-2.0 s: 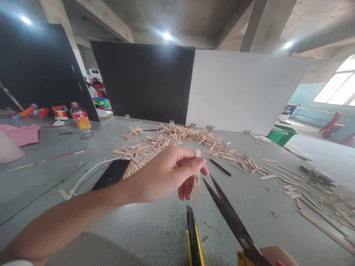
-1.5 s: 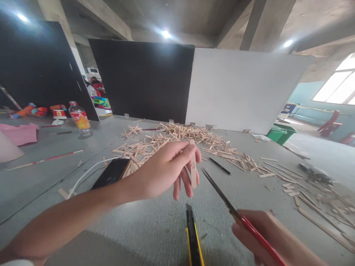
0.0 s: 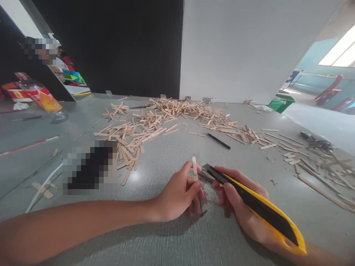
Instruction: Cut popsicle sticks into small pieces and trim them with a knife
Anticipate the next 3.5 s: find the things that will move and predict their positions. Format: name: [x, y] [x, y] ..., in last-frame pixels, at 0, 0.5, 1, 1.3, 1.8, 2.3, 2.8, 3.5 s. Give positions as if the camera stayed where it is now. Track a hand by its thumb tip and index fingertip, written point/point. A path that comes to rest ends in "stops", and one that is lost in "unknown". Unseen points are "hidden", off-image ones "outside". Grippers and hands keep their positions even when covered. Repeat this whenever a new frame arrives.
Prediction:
wooden popsicle stick: [195, 170] [199, 171] [199, 171] [197, 170] [196, 171] [195, 170] [197, 168] [184, 144]
yellow and black utility knife: [255, 203] [249, 206] [248, 213] [245, 211] [247, 208] [250, 209] [257, 207] [212, 246]
left hand: [205, 181]/[202, 175] [208, 186]/[206, 181] [207, 185]/[204, 181] [207, 183]/[203, 180] [207, 182]/[202, 180] [209, 181]/[202, 179] [208, 180]/[204, 178] [187, 153]/[186, 151]
right hand: [221, 182]/[216, 174] [214, 187]/[206, 182] [212, 190]/[203, 181] [210, 189]/[203, 181] [209, 182]/[201, 180] [209, 185]/[200, 182] [211, 182]/[203, 180] [200, 218]/[184, 209]

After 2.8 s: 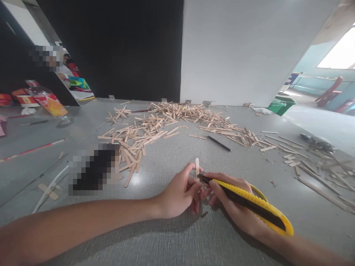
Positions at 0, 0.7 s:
wooden popsicle stick: [197, 169] [184, 146]
yellow and black utility knife: [248, 201] [207, 235]
left hand: [208, 181]/[204, 179] [188, 155]/[186, 153]
right hand: [210, 182]/[203, 181] [201, 218]/[185, 209]

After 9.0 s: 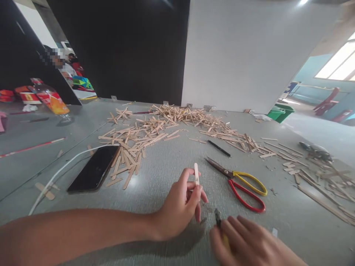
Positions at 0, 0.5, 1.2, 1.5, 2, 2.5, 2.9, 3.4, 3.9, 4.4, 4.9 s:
wooden popsicle stick: [197, 176] [208, 188] [207, 188] [206, 188] [206, 186] [212, 180] [216, 183] [204, 171] [198, 169] [211, 193] [218, 193]
yellow and black utility knife: hidden [273, 234] [271, 237] [273, 234] [272, 234] [271, 231] [268, 241] [265, 239] [264, 239] [260, 243] [269, 241]
left hand: [205, 183]/[201, 181] [214, 201]/[210, 197] [212, 200]/[210, 196] [213, 200]/[209, 196] [213, 197]/[209, 194] [213, 189]/[215, 185] [215, 194]/[211, 191] [205, 183]/[206, 194] [198, 179]/[198, 196] [211, 191]/[201, 217] [212, 200]/[210, 211]

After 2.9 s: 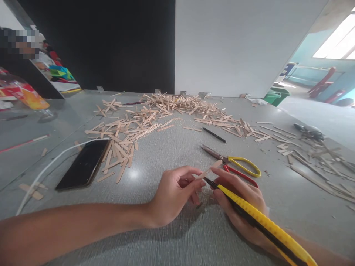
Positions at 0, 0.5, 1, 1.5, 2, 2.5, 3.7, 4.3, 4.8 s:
wooden popsicle stick: [210, 170] [197, 159] [189, 157] [203, 180] [211, 179] [197, 168] [200, 172] stops
yellow and black utility knife: [260, 222] [257, 220] [256, 220] [252, 224] [261, 221] [276, 215] [263, 218] [261, 218] [263, 210]
left hand: [208, 180]/[204, 178] [197, 171]/[199, 181] [189, 168]/[191, 184] [203, 178]/[194, 204] [205, 187]/[204, 197] [203, 175]/[204, 175] [210, 184]/[206, 182] [210, 185]/[205, 184] [209, 186]/[205, 185]
right hand: [216, 189]/[211, 171] [215, 191]/[209, 172] [215, 192]/[208, 173] [218, 193]/[216, 168] [219, 188]/[215, 175] [226, 184]/[219, 184] [219, 192]/[214, 186] [218, 188]/[213, 188] [217, 185]/[212, 187]

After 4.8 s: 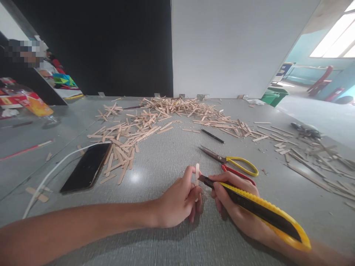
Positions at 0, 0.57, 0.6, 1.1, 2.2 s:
yellow and black utility knife: [256, 206] [258, 208] [259, 208] [253, 215] [258, 220]
right hand: [213, 184]/[209, 186] [216, 184]/[211, 183] [216, 184]/[211, 184] [213, 186]/[208, 187] [222, 191]/[216, 185]

